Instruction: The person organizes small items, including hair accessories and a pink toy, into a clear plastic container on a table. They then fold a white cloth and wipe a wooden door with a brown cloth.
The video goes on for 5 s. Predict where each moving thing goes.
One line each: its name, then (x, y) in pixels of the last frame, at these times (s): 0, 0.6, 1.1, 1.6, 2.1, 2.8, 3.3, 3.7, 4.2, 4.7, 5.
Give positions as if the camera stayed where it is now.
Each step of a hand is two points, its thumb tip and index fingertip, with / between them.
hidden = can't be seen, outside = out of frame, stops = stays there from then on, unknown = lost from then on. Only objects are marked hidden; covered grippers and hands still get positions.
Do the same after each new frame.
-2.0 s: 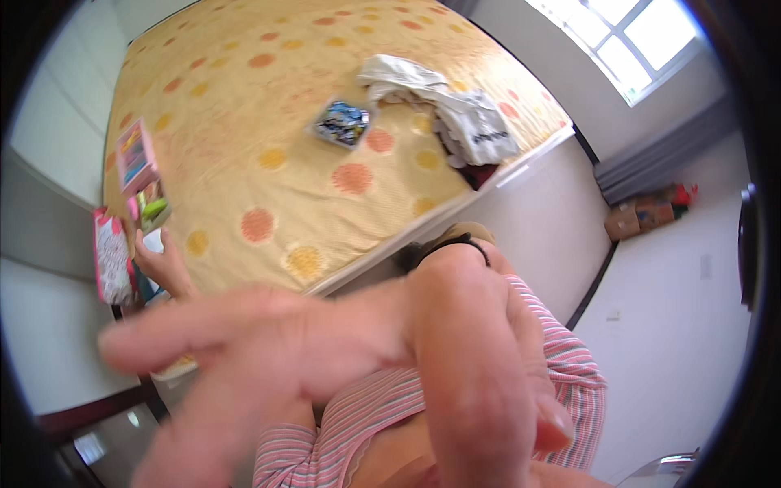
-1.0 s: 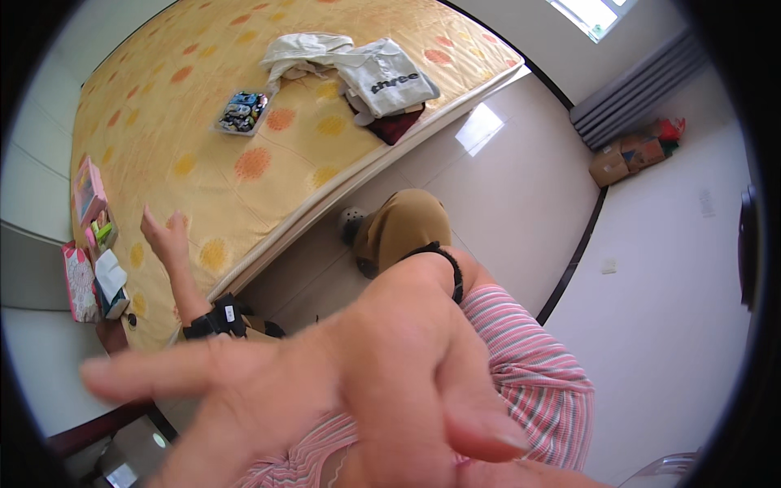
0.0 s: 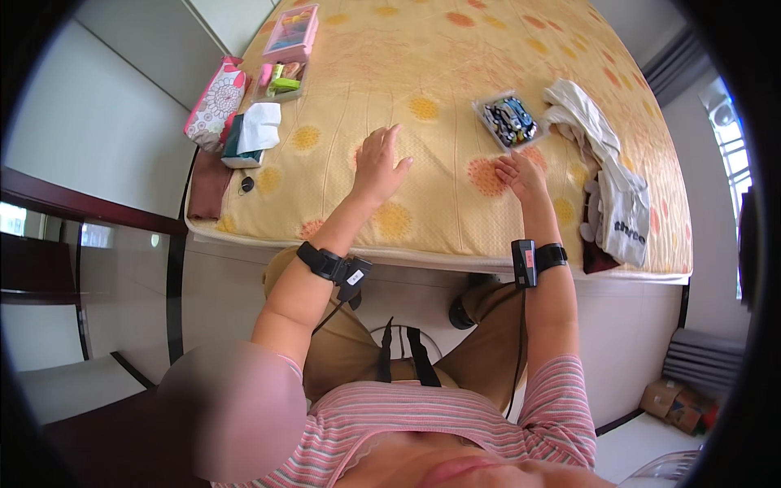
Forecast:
clear plastic container of toy cars: (510, 121) (499, 117) (429, 124) (377, 93) (316, 54) (293, 43) (288, 29) stops
left hand: (409, 160)/(397, 128) (395, 148)/(384, 127) (390, 148)/(384, 131) (352, 120)/(343, 105) (254, 135)/(255, 126) (221, 148)/(223, 145) (219, 146)/(220, 142) (232, 139)/(235, 136) (307, 136)/(313, 138) (360, 151)/(371, 162) (369, 148)/(377, 155)
right hand: (513, 151)/(508, 154) (506, 148)/(505, 145) (456, 154)/(451, 150) (424, 120)/(419, 119) (353, 67)/(351, 68) (323, 50)/(323, 50) (313, 53)/(334, 41) (345, 60)/(359, 55) (439, 91)/(449, 89) (493, 165)/(495, 158) (495, 160)/(490, 153)

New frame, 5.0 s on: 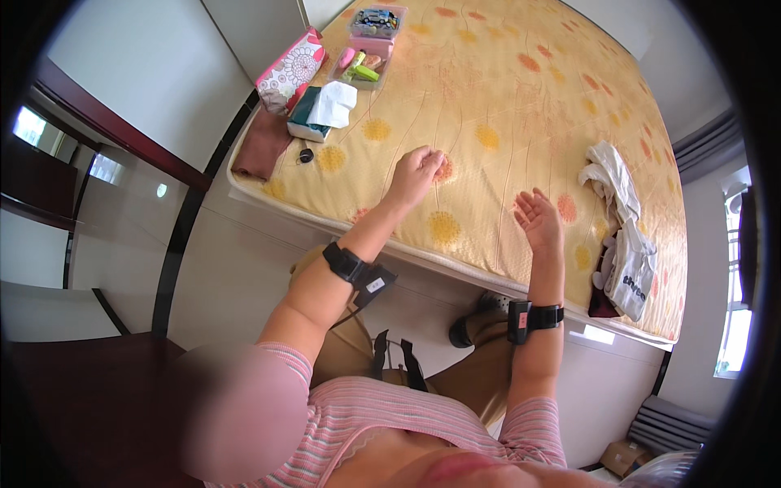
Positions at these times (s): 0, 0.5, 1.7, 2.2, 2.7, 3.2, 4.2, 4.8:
white cloth garment: (613, 178) (613, 178) (613, 178) (613, 178) (607, 183) (543, 172) (495, 187) (501, 187)
left hand: (440, 155)/(443, 164) (437, 166)/(441, 167) (437, 132)/(450, 153) (436, 133)/(447, 153) (433, 136)/(444, 156) (426, 138)/(435, 157) (445, 179)/(443, 170) (479, 199)/(474, 188)
right hand: (538, 197)/(533, 190) (546, 197)/(539, 189) (549, 196)/(548, 190) (564, 186)/(574, 179) (557, 169)/(565, 165) (473, 186)/(482, 170) (508, 183)/(510, 168) (527, 175)/(523, 168)

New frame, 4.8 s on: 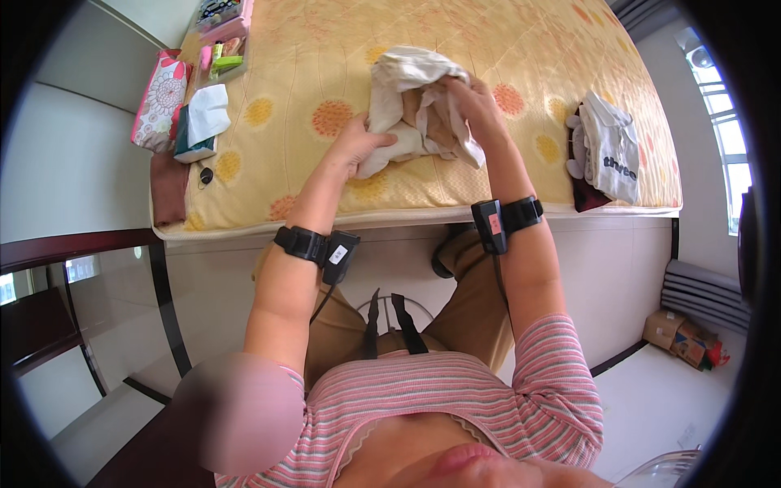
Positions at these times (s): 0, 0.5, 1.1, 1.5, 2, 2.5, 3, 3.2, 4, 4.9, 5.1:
white cloth garment: (419, 107) (384, 114) (381, 117) (385, 127) (388, 126) (393, 134) (394, 135) (392, 123) (397, 126) (392, 126) (388, 126)
left hand: (397, 131)/(390, 120) (323, 94)/(323, 86) (385, 148)/(373, 168) (360, 103)/(341, 97) (329, 98)/(345, 98) (345, 103)/(358, 101) (341, 99)/(353, 103) (334, 106)/(345, 105) (390, 122)/(331, 90) (361, 105)/(365, 104) (361, 109)/(366, 103)
right hand: (442, 82)/(436, 76) (443, 122)/(452, 103) (437, 122)/(445, 118) (433, 150)/(425, 131) (426, 146)/(423, 132) (429, 149)/(424, 129) (431, 131)/(430, 128) (439, 117)/(438, 111) (438, 124)/(437, 121) (433, 85)/(418, 90) (429, 86)/(415, 91)

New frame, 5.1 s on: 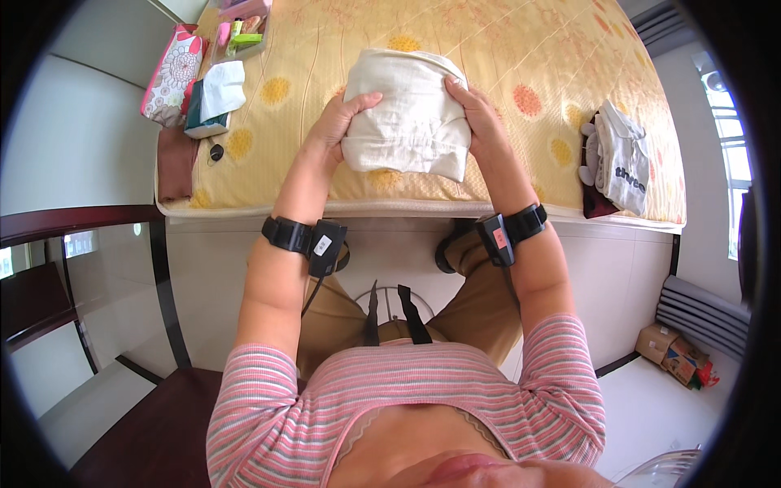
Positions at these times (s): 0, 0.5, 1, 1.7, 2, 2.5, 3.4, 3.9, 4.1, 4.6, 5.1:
white cloth garment: (406, 115) (401, 95) (409, 89) (409, 80) (406, 71) (427, 72) (546, 60) (580, 76) (579, 79) (578, 77) (589, 79)
left hand: (380, 95)/(383, 90) (357, 80)/(380, 82) (370, 74)/(385, 79) (381, 83)/(372, 75) (380, 86)/(376, 79) (400, 99)/(388, 81) (365, 92)/(369, 86) (364, 95)/(369, 90) (367, 95)/(374, 90) (388, 94)/(394, 88) (391, 99)/(401, 98)
right hand: (450, 79)/(434, 83) (436, 96)/(407, 92) (430, 106)/(418, 93) (454, 91)/(424, 87) (427, 82)/(415, 77) (439, 94)/(426, 90) (543, 72)/(544, 70) (574, 81)/(575, 81) (569, 81)/(568, 82) (562, 91)/(580, 102) (610, 162)/(604, 165)

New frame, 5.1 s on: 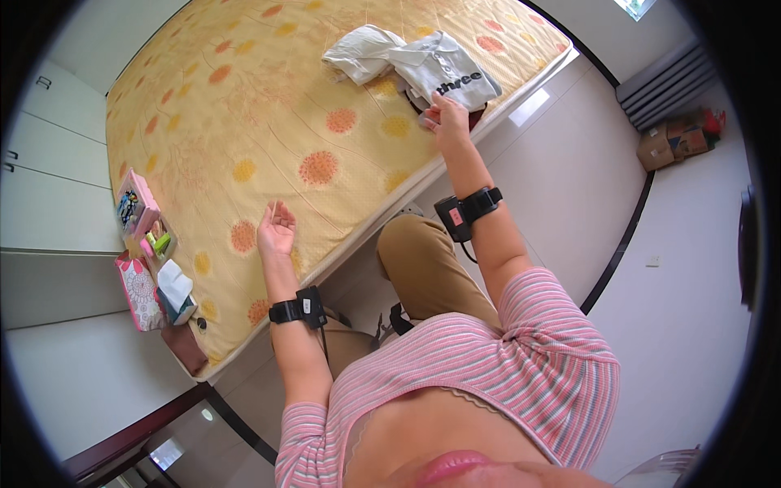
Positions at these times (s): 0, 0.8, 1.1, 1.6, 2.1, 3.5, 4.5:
folded grey shirt printed 'three': (445, 72) (450, 68) (454, 72) (447, 71) (443, 78) (436, 82) (431, 94)
left hand: (266, 208)/(272, 201) (271, 224)/(277, 215) stops
right hand: (433, 92)/(435, 97) (469, 65)/(476, 69) (470, 87)/(484, 96) (460, 74)/(468, 81) (459, 89)/(470, 101) (463, 89)/(477, 100) (459, 101)/(455, 104)

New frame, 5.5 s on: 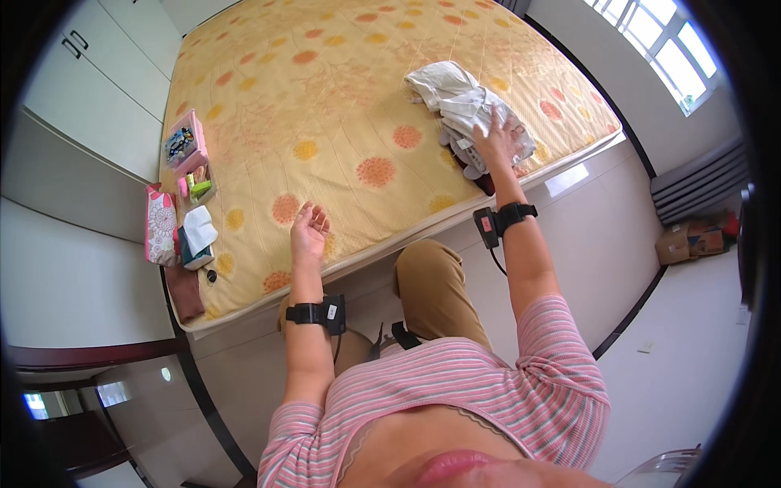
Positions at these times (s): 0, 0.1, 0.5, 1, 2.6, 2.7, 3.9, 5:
green tissue pack: (196, 238) (196, 238) (196, 238) (196, 238) (214, 212) (213, 212) (213, 215) hidden
small round black cap: (211, 276) (211, 276) (211, 276) (211, 276) (211, 276) (211, 276) (227, 260) (193, 280)
left hand: (308, 209)/(310, 204) (306, 210)/(309, 203) (291, 218)/(293, 212) (263, 231)/(268, 225) (231, 222)/(191, 228) (230, 221)/(190, 227) (226, 265)/(222, 264) (194, 383)/(180, 325)
right hand: (477, 130)/(500, 113) (469, 133)/(482, 115) (464, 139)/(481, 119) (361, 110)/(387, 86) (313, 199)/(321, 186) (313, 198)/(320, 186) (313, 192)/(319, 183) (305, 190)/(316, 174)

